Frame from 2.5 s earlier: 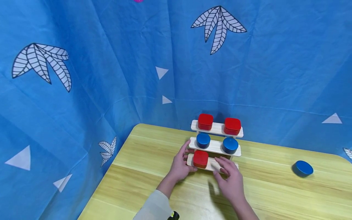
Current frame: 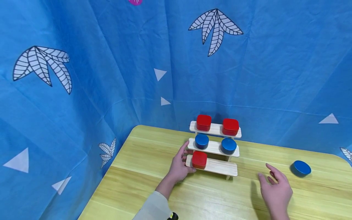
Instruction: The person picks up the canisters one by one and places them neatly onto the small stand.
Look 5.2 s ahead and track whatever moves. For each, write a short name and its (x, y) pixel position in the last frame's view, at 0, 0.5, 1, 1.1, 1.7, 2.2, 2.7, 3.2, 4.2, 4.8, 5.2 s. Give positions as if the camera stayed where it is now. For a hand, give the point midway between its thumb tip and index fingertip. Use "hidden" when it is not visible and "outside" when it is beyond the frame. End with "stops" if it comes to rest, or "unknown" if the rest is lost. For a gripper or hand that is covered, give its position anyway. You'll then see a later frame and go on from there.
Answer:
right hand: (263, 168) (274, 169) (284, 171) (286, 171) (293, 171) (296, 169) (298, 168) (299, 167) (301, 165) stops

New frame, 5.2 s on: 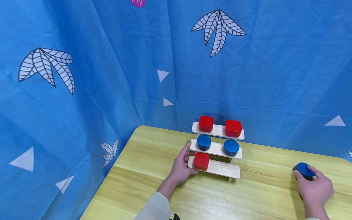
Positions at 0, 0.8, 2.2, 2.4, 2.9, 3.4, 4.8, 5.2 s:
round blue canister: (304, 170) (299, 173) (286, 171) (282, 170) (277, 170) (267, 169) (248, 171) (244, 171)
right hand: (303, 167) (298, 169) (284, 169) (281, 169) (276, 168) (265, 168) (247, 170) (243, 170)

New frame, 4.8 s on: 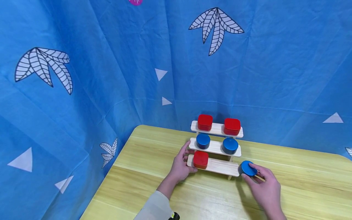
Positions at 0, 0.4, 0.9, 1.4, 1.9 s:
round blue canister: (247, 169) (243, 169) (239, 168) (233, 167) (229, 166)
right hand: (246, 168) (242, 168) (237, 168) (232, 167) (228, 166)

